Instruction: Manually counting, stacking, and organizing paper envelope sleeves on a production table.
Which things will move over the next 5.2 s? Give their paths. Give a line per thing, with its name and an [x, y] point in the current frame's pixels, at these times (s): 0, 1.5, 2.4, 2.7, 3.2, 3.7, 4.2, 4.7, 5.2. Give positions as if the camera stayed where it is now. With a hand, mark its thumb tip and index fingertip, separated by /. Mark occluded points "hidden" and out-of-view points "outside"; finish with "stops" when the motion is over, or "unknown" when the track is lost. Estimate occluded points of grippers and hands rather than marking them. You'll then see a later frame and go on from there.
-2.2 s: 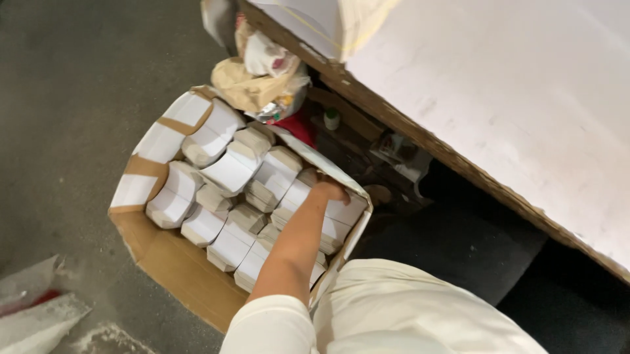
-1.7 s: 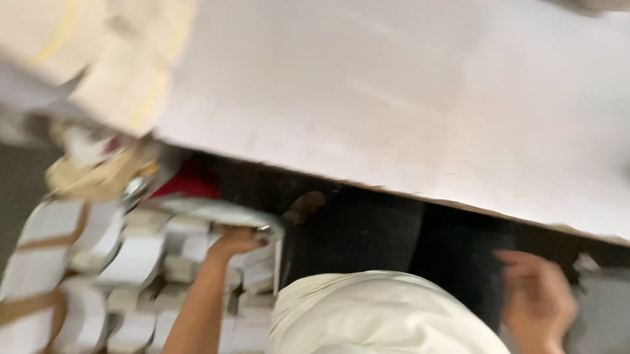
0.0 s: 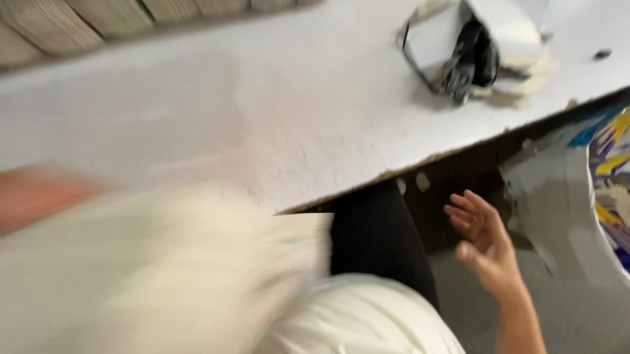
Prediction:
thick stack of white paper sleeves: [172, 275] [569, 324] outside [520, 273] [535, 254] outside [601, 272] [536, 210] [390, 176]
blue rubber band: hidden hidden hidden [531, 279] [549, 258] [551, 240] [553, 219] [556, 193] [418, 174]
left hand: [99, 322]/[101, 200] [521, 161]/[536, 160] [488, 129]/[517, 129] [491, 174]/[501, 179] [526, 234]/[512, 196] [571, 277]/[605, 233] [567, 283]/[586, 234] [536, 265]/[545, 199] [369, 205]/[349, 164]
right hand: [453, 229]/[463, 189] [515, 332]/[539, 341] [507, 310]/[546, 309] [537, 303]/[577, 285] [621, 266]/[623, 253] outside outside [546, 213]/[556, 208] [453, 188]/[447, 191]

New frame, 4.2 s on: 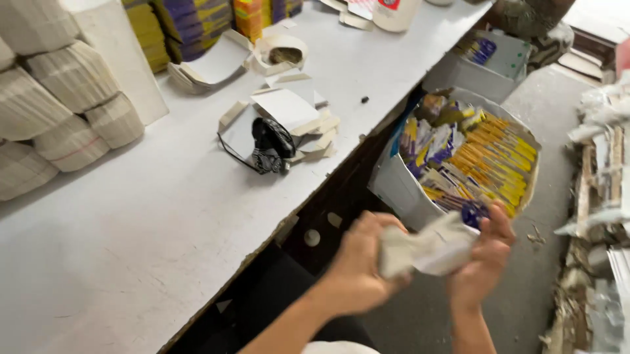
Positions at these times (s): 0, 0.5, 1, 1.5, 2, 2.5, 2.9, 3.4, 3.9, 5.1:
thick stack of white paper sleeves: [429, 249] [360, 228] [219, 273] [130, 300] [124, 317] [135, 304] [136, 310] [133, 307] [165, 272] [65, 294]
blue rubber band: [379, 225] [362, 210] [260, 249] [215, 210] [177, 177] stops
left hand: [407, 275]/[398, 229] [367, 282]/[340, 230] [223, 305]/[189, 276] [133, 344]/[99, 319] outside/[47, 332] [158, 347]/[44, 333] [127, 344]/[44, 339] [118, 312]/[45, 303] [162, 240]/[126, 205] outside/[100, 310]
right hand: [504, 242]/[495, 211] [382, 217]/[385, 211] [293, 245]/[291, 248] [218, 188]/[219, 197] [202, 228]/[180, 212] [206, 265]/[191, 223] [211, 264]/[194, 231] [219, 268]/[217, 223] [230, 266]/[232, 242] outside/[65, 351]

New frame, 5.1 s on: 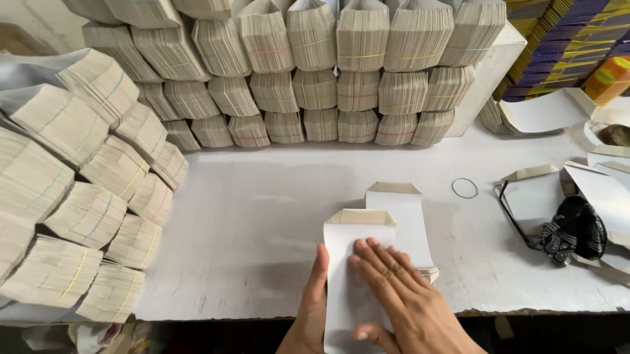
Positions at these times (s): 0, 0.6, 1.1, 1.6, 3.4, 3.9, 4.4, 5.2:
thin stack of white paper sleeves: [356, 280] [360, 289] [363, 283] [324, 272] [409, 293] [414, 276] [338, 258] [349, 271]
left hand: [310, 245]/[368, 242] [322, 267]/[377, 249] [354, 288]/[363, 234] [293, 260]/[336, 226] unknown
right hand: [355, 333]/[359, 257] [347, 345]/[348, 258] [357, 346]/[373, 267] [414, 278]/[415, 259] [411, 267]/[408, 238] [413, 263]/[424, 235] [405, 297]/[405, 276] [375, 332]/[394, 331]

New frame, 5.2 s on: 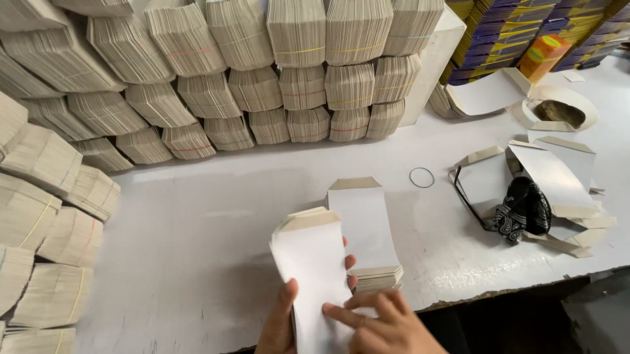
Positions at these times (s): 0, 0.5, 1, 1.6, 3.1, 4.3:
thin stack of white paper sleeves: [313, 280] [362, 312] [291, 281] [301, 279] outside [262, 297]
left hand: [289, 279]/[326, 246] [354, 325]/[358, 269] [294, 300]/[296, 228] [281, 263]/[317, 249] outside/[398, 343] [225, 296]/[266, 239]
right hand: [344, 341]/[363, 338] [384, 270]/[383, 240] [358, 307]/[362, 273] [358, 312]/[363, 305] [364, 329]/[372, 285] [401, 295]/[398, 281]

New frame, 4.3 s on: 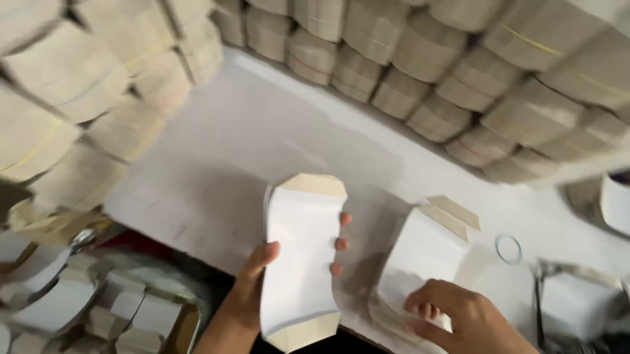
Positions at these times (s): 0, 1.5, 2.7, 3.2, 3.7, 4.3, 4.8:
thin stack of white paper sleeves: [302, 261] [231, 295] outside [228, 323] [231, 285] [275, 302] [284, 308]
left hand: [274, 244]/[326, 200] [194, 341]/[262, 238] outside/[320, 306] [210, 353]/[273, 288] [208, 309]/[245, 261] [261, 338]/[277, 284] [265, 341]/[301, 276]
right hand: [412, 318]/[414, 303] outside outside/[301, 327] [278, 266]/[272, 239] [222, 327]/[260, 241] [260, 348]/[281, 269] [276, 331]/[285, 297]

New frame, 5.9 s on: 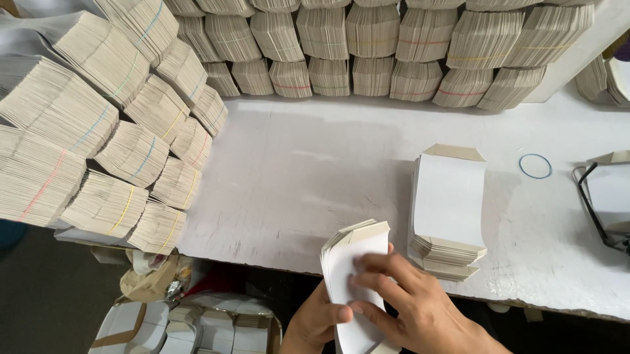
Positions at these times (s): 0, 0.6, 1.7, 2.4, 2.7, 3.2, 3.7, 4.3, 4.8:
thin stack of white paper sleeves: [359, 287] [339, 278] [352, 291] [347, 297] [353, 297] [348, 294] [357, 297] stops
left hand: [348, 309]/[379, 252] [306, 271]/[359, 229] [339, 314]/[365, 255] [324, 307]/[363, 245] [332, 307]/[372, 249] [314, 297]/[366, 250] [330, 309]/[374, 254] [332, 303]/[369, 255] [328, 299]/[374, 253]
right hand: [358, 310]/[358, 290] [350, 343]/[354, 326] [355, 315]/[360, 294] [348, 317]/[345, 290] [350, 314]/[348, 290] [346, 323]/[358, 310] [359, 279]/[363, 259] [359, 279]/[357, 253] [360, 298]/[360, 286]

